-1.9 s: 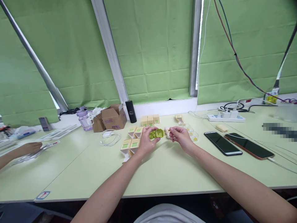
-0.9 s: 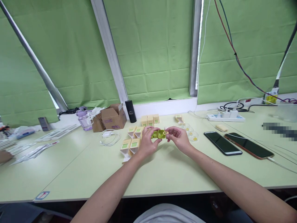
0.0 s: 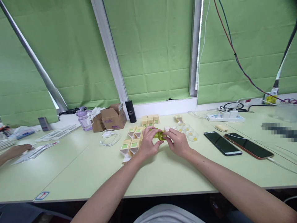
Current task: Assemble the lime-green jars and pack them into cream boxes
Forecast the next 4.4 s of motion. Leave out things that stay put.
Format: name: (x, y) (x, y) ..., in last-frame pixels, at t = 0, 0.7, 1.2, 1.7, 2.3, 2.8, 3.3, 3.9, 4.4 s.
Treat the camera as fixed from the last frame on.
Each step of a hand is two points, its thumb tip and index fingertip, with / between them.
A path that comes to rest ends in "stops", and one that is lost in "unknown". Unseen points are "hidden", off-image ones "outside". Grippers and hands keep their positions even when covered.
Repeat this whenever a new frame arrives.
left hand: (161, 141)/(162, 132) (162, 141)/(163, 133) (162, 142)/(164, 134) (162, 141)/(164, 132) (162, 139)/(162, 130) (161, 136)/(160, 129) (160, 134)/(161, 136) stops
right hand: (166, 136)/(163, 136) (166, 136)/(163, 138) (166, 137)/(163, 140) (165, 137)/(162, 138) (167, 139)/(162, 130) (168, 137)/(163, 127) (168, 138)/(163, 130) stops

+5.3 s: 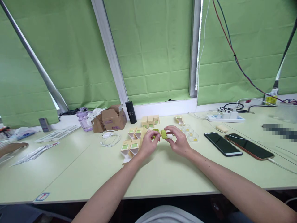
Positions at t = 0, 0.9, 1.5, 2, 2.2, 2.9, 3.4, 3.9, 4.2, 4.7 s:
left hand: (160, 134)/(160, 138) (159, 134)/(159, 138) (159, 134)/(158, 138) (156, 134)/(157, 133) (161, 138)/(160, 130) stops

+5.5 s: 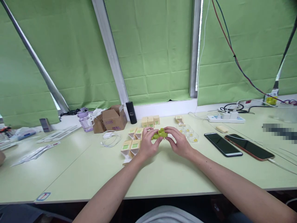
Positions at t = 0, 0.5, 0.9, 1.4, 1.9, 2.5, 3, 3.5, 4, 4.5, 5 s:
lime-green jar shell: (162, 133) (164, 132) (163, 134) (162, 134) (159, 131) (157, 131) stops
white inner jar cup: hidden hidden hidden hidden (170, 137) (169, 135) (169, 135) (168, 132) (169, 130) (169, 130) (169, 132)
left hand: (162, 137)/(160, 132) (159, 137)/(159, 128) (162, 139)/(164, 130) (164, 139)/(163, 130) (161, 135)/(158, 127) (160, 137)/(155, 127) stops
right hand: (168, 137)/(163, 132) (167, 134)/(165, 132) (166, 133)/(164, 135) (168, 131)/(166, 134) (175, 128)/(173, 128) (171, 137)/(169, 131) (171, 138)/(169, 135) (167, 132)/(167, 131) (171, 128)/(170, 131) (169, 133)/(170, 129) (166, 135)/(167, 132)

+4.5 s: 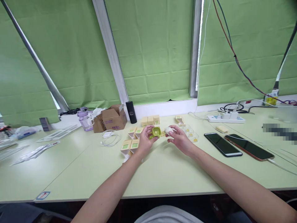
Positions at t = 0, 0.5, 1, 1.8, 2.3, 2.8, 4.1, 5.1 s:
lime-green jar shell: (156, 132) (157, 132) (158, 133) (159, 135) (160, 135) (161, 136) (161, 134) (160, 133)
white inner jar cup: (168, 130) (169, 132) (166, 132) (165, 134) (165, 135) (165, 134) (163, 134) (162, 134)
left hand: (160, 137)/(154, 128) (159, 138)/(155, 129) (159, 138)/(156, 129) (161, 141)/(161, 131) (162, 141)/(163, 130) (163, 142)/(163, 131) (162, 134)/(165, 134) (162, 134)/(163, 128)
right hand: (169, 133)/(170, 129) (166, 135)/(166, 132) (167, 134)/(166, 130) (164, 135)/(164, 134) (164, 135)/(165, 135) (164, 134)/(164, 136) (164, 138)/(162, 132) (165, 137)/(160, 131)

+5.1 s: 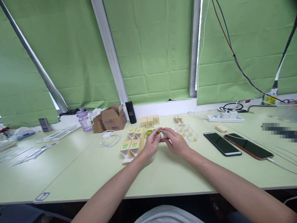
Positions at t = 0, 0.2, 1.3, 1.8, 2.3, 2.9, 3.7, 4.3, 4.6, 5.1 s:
right hand: (164, 137)/(160, 131) (164, 138)/(159, 131) (164, 137)/(159, 132) (164, 137)/(160, 131) (165, 137)/(160, 134) (165, 137)/(160, 134) (165, 137)/(160, 133) (165, 138)/(163, 129) (165, 136)/(165, 128) (165, 132)/(165, 128)

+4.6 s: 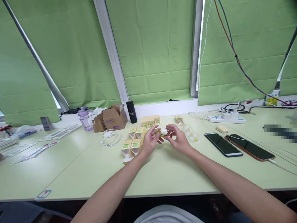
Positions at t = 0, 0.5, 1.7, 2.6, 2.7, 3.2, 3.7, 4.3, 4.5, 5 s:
lime-green jar shell: (163, 135) (160, 132) (163, 132) (163, 134) (161, 133) (154, 129) (154, 129) (154, 129) stops
white inner jar cup: (164, 131) (164, 132) hidden (166, 135) (165, 134) (158, 129) (157, 128) (156, 127) stops
clear plastic lid with yellow dot: (196, 139) (196, 139) (196, 139) (196, 139) (196, 139) (188, 139) (181, 139) (168, 143) (168, 143) (166, 133)
left hand: (161, 133)/(159, 126) (158, 135)/(160, 127) (162, 135)/(160, 129) (165, 140)/(164, 131) (163, 138)/(161, 129) (159, 133)/(155, 125) (157, 132)/(155, 126) (157, 132)/(155, 126) (156, 131)/(155, 126) (155, 130)/(154, 125)
right hand: (165, 136)/(166, 128) (166, 132)/(166, 128) (165, 136)/(165, 132) (165, 136)/(163, 134) (165, 133)/(163, 133) (188, 132)/(192, 131) (182, 140)/(182, 138) (175, 143)/(168, 136) (171, 148)/(166, 139) (169, 130)/(166, 132)

